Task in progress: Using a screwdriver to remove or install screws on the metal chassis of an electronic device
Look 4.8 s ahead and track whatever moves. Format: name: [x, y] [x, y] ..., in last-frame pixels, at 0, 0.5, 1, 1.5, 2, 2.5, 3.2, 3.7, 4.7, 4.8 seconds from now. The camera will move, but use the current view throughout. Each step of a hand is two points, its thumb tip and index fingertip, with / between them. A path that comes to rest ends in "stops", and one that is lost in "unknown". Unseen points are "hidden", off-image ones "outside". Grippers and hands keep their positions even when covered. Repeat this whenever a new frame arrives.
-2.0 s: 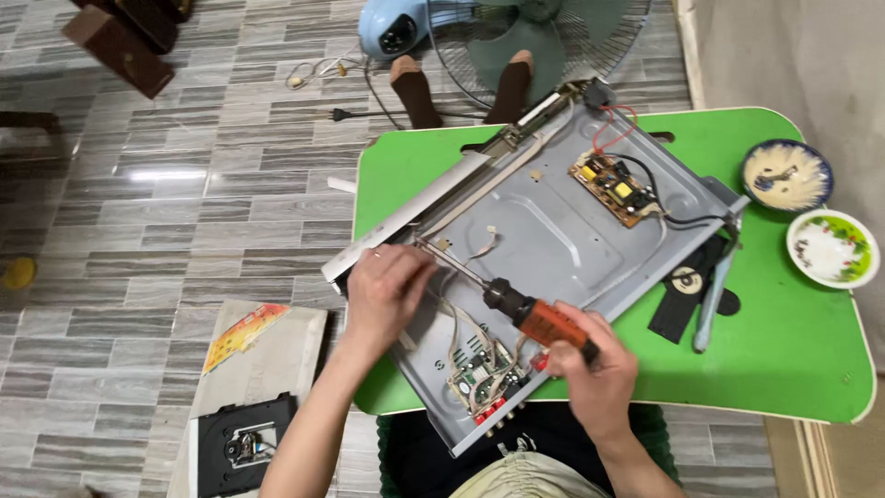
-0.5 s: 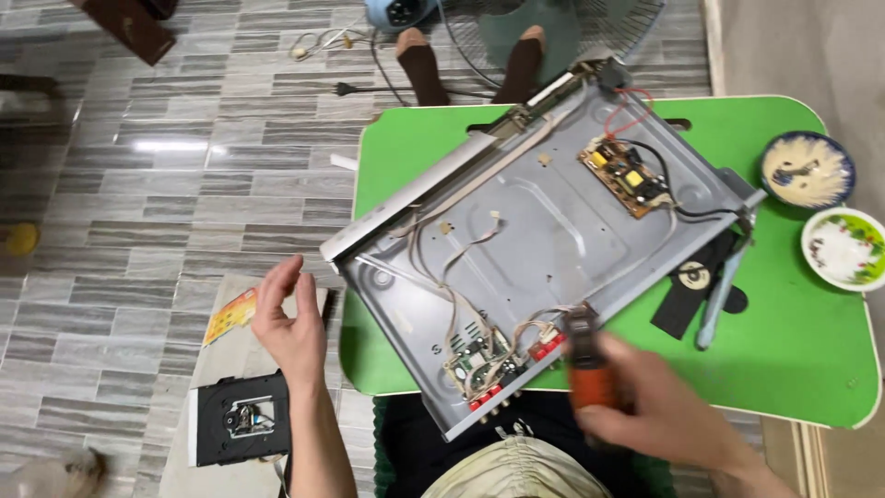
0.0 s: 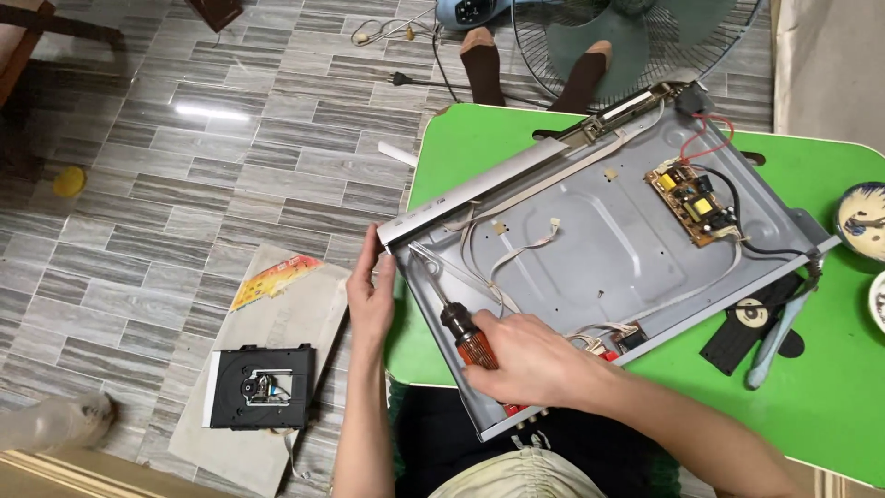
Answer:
screwdriver with orange and black handle: [460, 326] [482, 320] [454, 318] stops
left hand: [390, 256]/[370, 226] [420, 271]/[370, 221] stops
right hand: [474, 366]/[488, 350] [480, 358]/[498, 332] [460, 355]/[478, 338] [460, 354]/[472, 337] [459, 353]/[473, 336] [458, 354]/[472, 338] [458, 357]/[474, 335] [459, 355]/[473, 335] [455, 355]/[470, 319] [454, 353]/[468, 311]

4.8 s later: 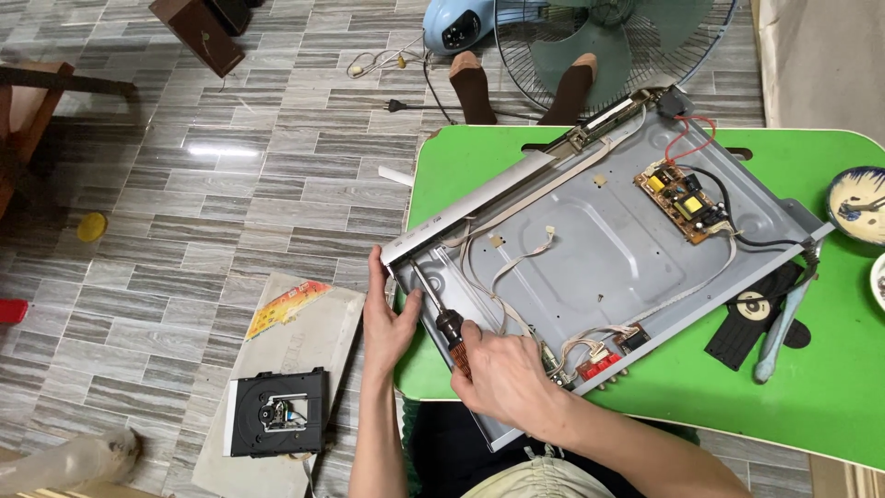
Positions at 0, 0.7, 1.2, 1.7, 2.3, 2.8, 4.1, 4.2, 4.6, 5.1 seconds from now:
screwdriver with orange and black handle: [451, 328] [462, 338] [466, 343] [465, 343] [454, 330] [461, 345] stops
left hand: [416, 290]/[373, 247] [451, 354]/[469, 313] [451, 341]/[467, 317] [439, 356]/[462, 311] [422, 312]/[399, 280] [444, 364]/[476, 324] [458, 349]/[475, 328] [458, 350]/[475, 325] [459, 346]/[476, 323] [463, 341]/[471, 317]
right hand: [459, 366]/[470, 323] [466, 364]/[479, 343] [476, 374]/[490, 356] [468, 370]/[481, 351] [462, 379]/[481, 330] [466, 380]/[481, 339] [473, 385]/[478, 336] [475, 383]/[480, 343] [474, 378]/[485, 328] [467, 387]/[480, 324]

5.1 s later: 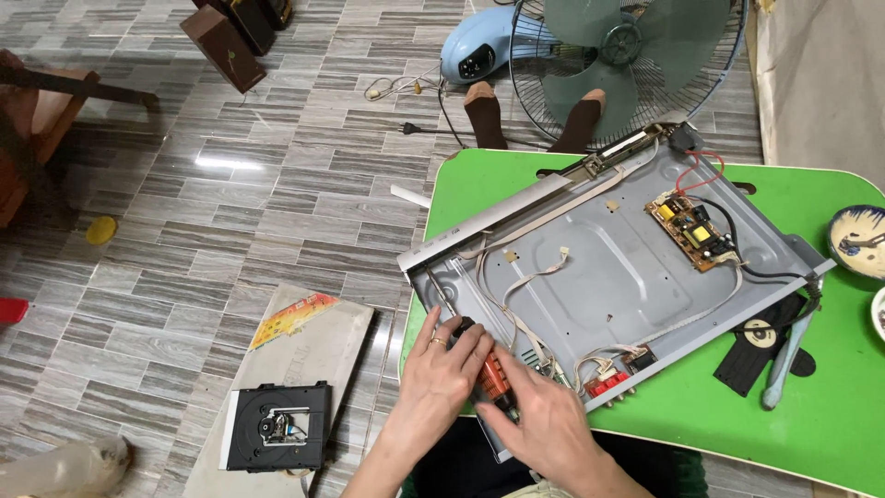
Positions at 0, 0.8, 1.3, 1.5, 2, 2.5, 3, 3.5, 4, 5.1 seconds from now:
left hand: [480, 357]/[488, 334] [478, 353]/[489, 321] [478, 349]/[482, 324] [474, 353]/[489, 330] [471, 350]/[495, 321] [473, 342]/[482, 323] [473, 346]/[476, 323] [479, 354]/[479, 330] [472, 358]/[481, 325] [471, 342]/[484, 313]
right hand: [481, 405]/[496, 341] [492, 398]/[492, 347] [490, 393]/[499, 346] [491, 395]/[496, 349] [497, 392]/[499, 340] [492, 393]/[494, 345] [489, 390]/[495, 339] [488, 389]/[495, 343] [491, 393]/[501, 338] [502, 389]/[491, 349]

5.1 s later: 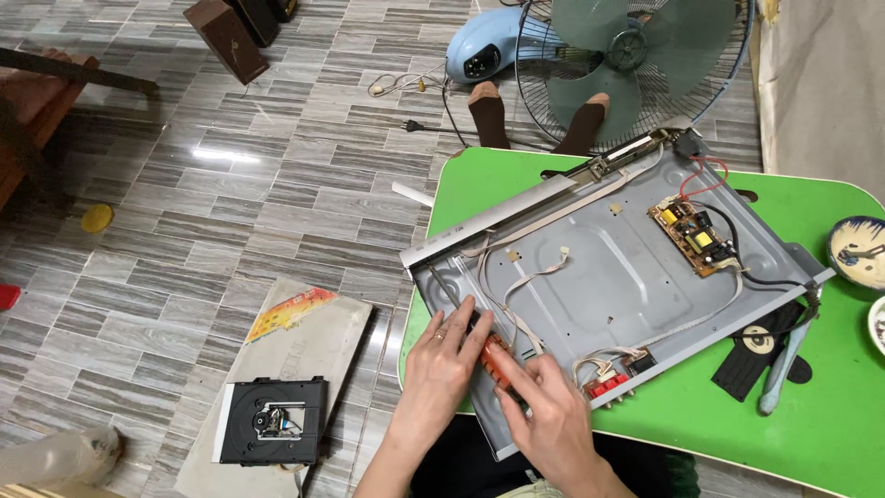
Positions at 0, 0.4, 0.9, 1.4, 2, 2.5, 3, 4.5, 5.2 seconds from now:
left hand: [473, 341]/[488, 313] [477, 342]/[481, 322] [463, 351]/[474, 320] [462, 374]/[487, 335] [477, 358]/[494, 327] [476, 339]/[484, 315] [478, 340]/[485, 316] [468, 322]/[483, 310] [470, 319]/[480, 308]
right hand: [503, 389]/[494, 348] [507, 383]/[505, 339] [482, 391]/[486, 344] [480, 395]/[497, 347] [487, 390]/[498, 342] [495, 386]/[491, 341] [496, 387]/[501, 343] [501, 385]/[496, 345] [500, 380]/[510, 332]

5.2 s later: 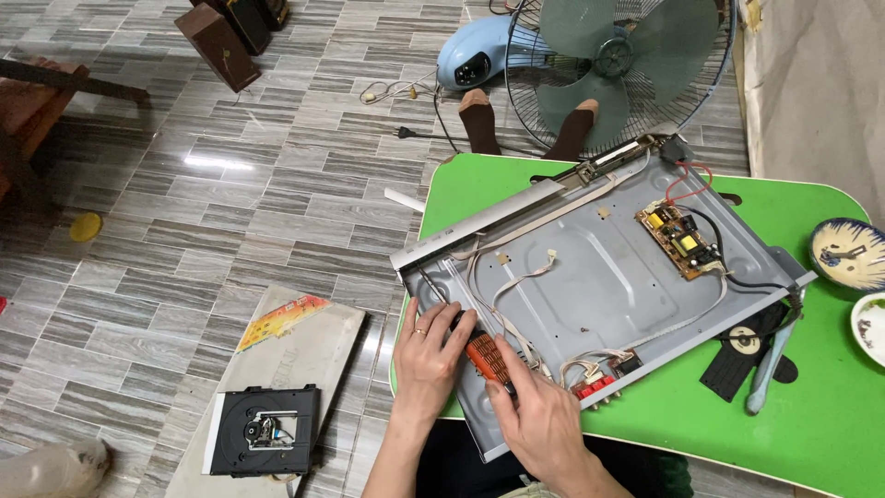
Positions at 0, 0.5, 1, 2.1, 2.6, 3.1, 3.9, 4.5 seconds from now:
screwdriver with orange and black handle: [474, 343] [474, 341] [470, 344] [475, 336] [496, 343] [591, 375] [732, 432] [459, 349]
left hand: [461, 323]/[470, 312] [455, 321]/[470, 306] [452, 322]/[460, 311] [452, 322]/[461, 307] [416, 315]/[409, 299] [498, 311]/[494, 291] [560, 310]/[561, 299] [381, 276]/[384, 250]
right hand: [492, 384]/[501, 335] [493, 390]/[481, 355] [487, 392]/[484, 347] [498, 386]/[474, 357] [533, 385]/[527, 353] [646, 422]/[632, 380] outside/[694, 448] [468, 398]/[477, 370]

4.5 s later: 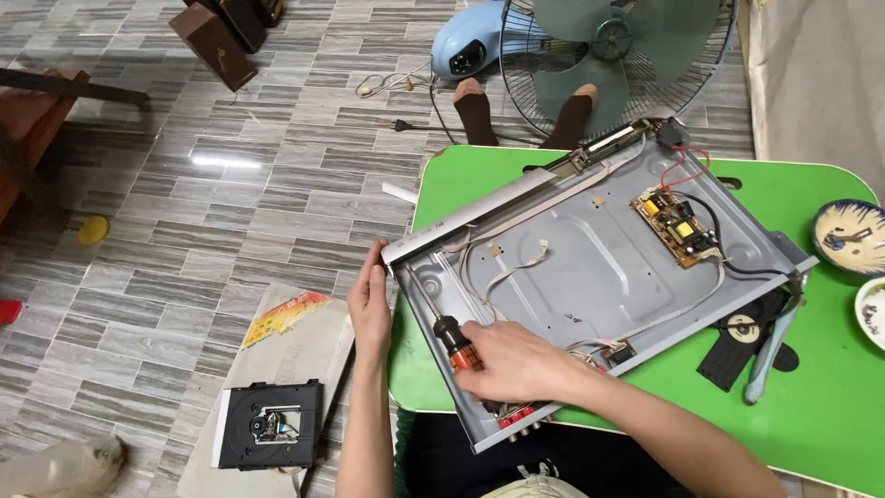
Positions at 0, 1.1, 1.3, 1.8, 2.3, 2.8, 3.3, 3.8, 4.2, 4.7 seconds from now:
left hand: [375, 268]/[377, 242] [388, 271]/[379, 244] [389, 270]/[380, 243] [388, 271]/[379, 242] [388, 271]/[380, 244] [389, 272]/[380, 244] [390, 274]/[385, 248] [391, 272]/[385, 248] [393, 273]/[386, 247] [393, 312]/[402, 277]
right hand: [459, 386]/[470, 359] [452, 380]/[459, 357] [452, 379]/[461, 356] [453, 384]/[459, 363] [454, 379]/[461, 359] [453, 377]/[455, 347] [448, 374]/[463, 363] [437, 366]/[458, 367] [441, 364]/[455, 353] [442, 360]/[461, 353]

